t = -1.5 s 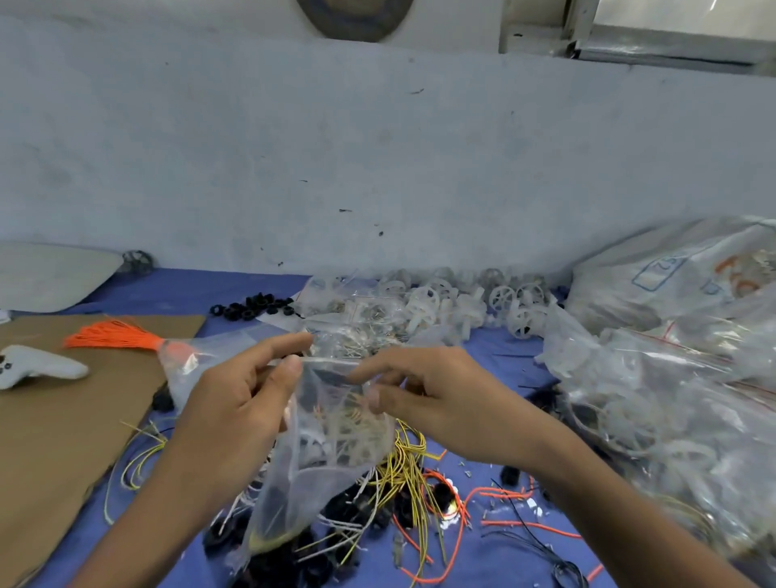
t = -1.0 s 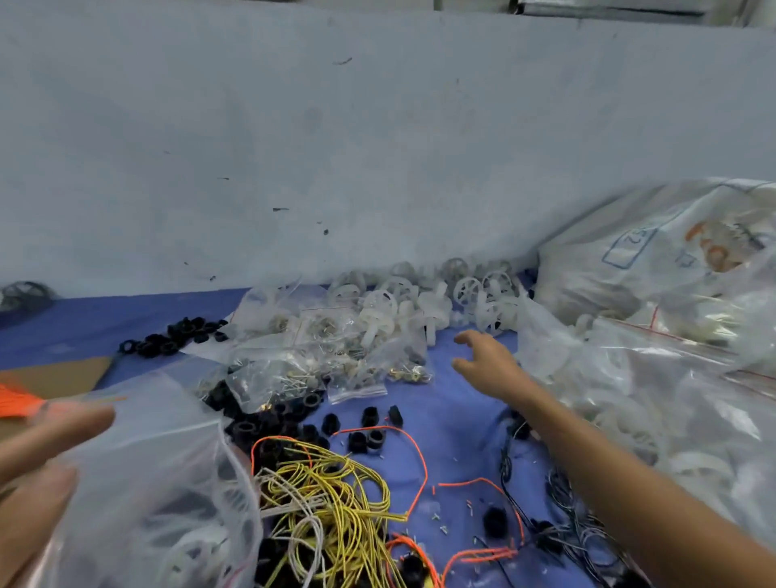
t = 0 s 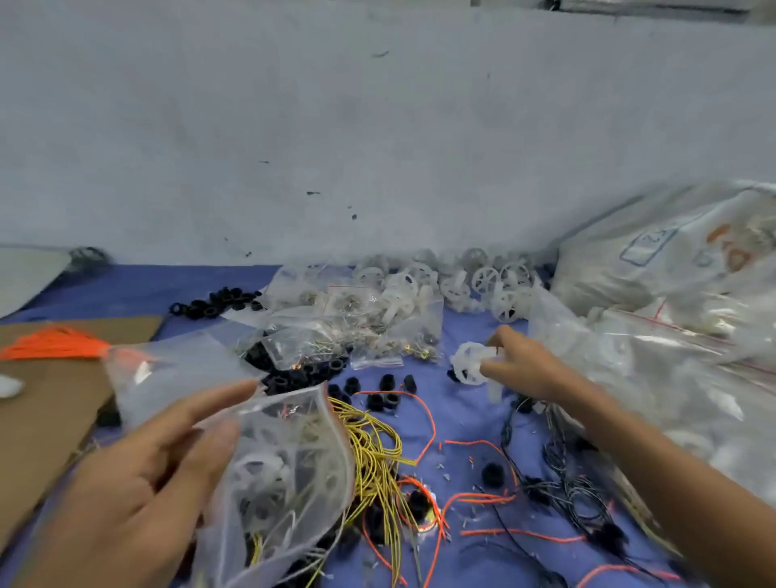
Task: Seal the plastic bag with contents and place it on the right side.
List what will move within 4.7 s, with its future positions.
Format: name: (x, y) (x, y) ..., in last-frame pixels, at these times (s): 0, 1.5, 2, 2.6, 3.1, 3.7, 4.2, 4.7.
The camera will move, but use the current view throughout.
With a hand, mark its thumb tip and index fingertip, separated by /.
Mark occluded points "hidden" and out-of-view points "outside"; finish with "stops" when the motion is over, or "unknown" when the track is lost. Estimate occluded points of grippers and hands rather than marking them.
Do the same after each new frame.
clear zip bag with wheels and wires: hidden (169, 546) (210, 455) (190, 463) (202, 528) (201, 550) (193, 542) (181, 553)
small clear packet of metal parts: (420, 339) (420, 339) (420, 339) (358, 345) (380, 331) (275, 444) hidden hidden
small red-striped zip packet of hardware: (373, 347) (288, 348) (293, 345) (296, 337) stops

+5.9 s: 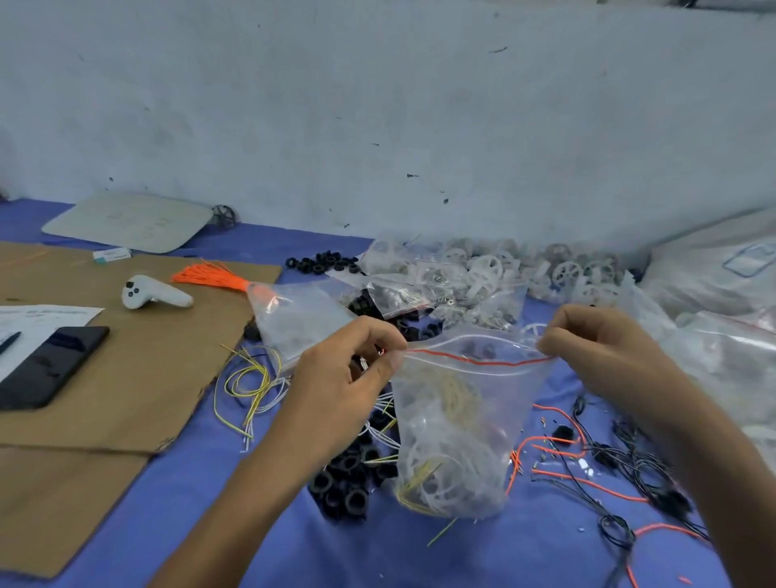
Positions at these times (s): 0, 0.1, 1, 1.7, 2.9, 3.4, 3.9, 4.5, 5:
clear zip bag with wheels and wires: (458, 427) (459, 427) (454, 442) (457, 441) (461, 444) (454, 443) (456, 439) (461, 455) (464, 447)
left hand: (401, 355)/(405, 346) (402, 355)/(403, 335) (403, 360)/(396, 334) (417, 363)/(414, 359) (439, 368)/(440, 364) (426, 366)/(428, 365) (434, 368)/(436, 367) (483, 368)/(480, 369) (489, 369)/(473, 367)
right hand: (542, 342)/(555, 355) (549, 343)/(551, 351) (404, 359)/(411, 356) (419, 360)/(430, 355) (437, 362)/(450, 358) (466, 361)/(471, 360) (508, 360)/(515, 362) (492, 368)/(494, 369) (502, 363)/(508, 364)

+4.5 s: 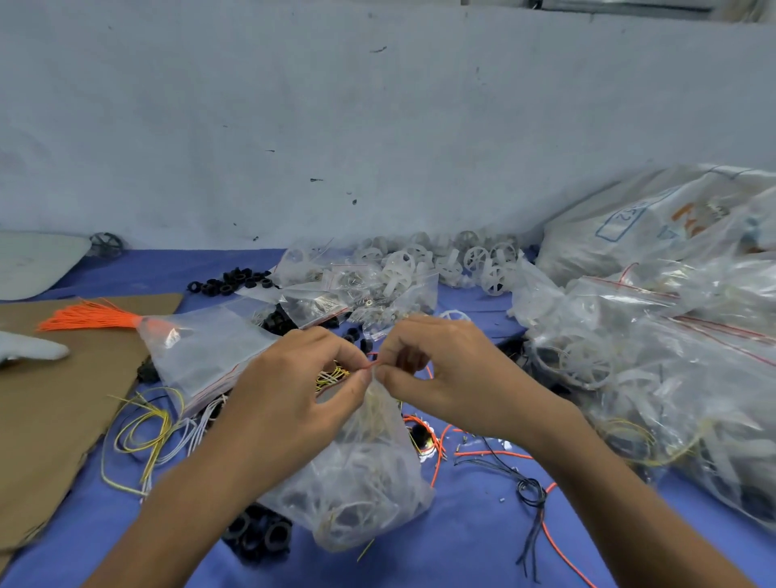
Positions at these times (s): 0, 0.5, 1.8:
clear zip bag with wheels and wires: (358, 467) (357, 459) (366, 451)
left hand: (371, 372)/(369, 374) (370, 374)/(360, 374) (281, 384)/(285, 386)
right hand: (382, 370)/(384, 371) (390, 363)/(395, 363) (410, 354)/(393, 329)

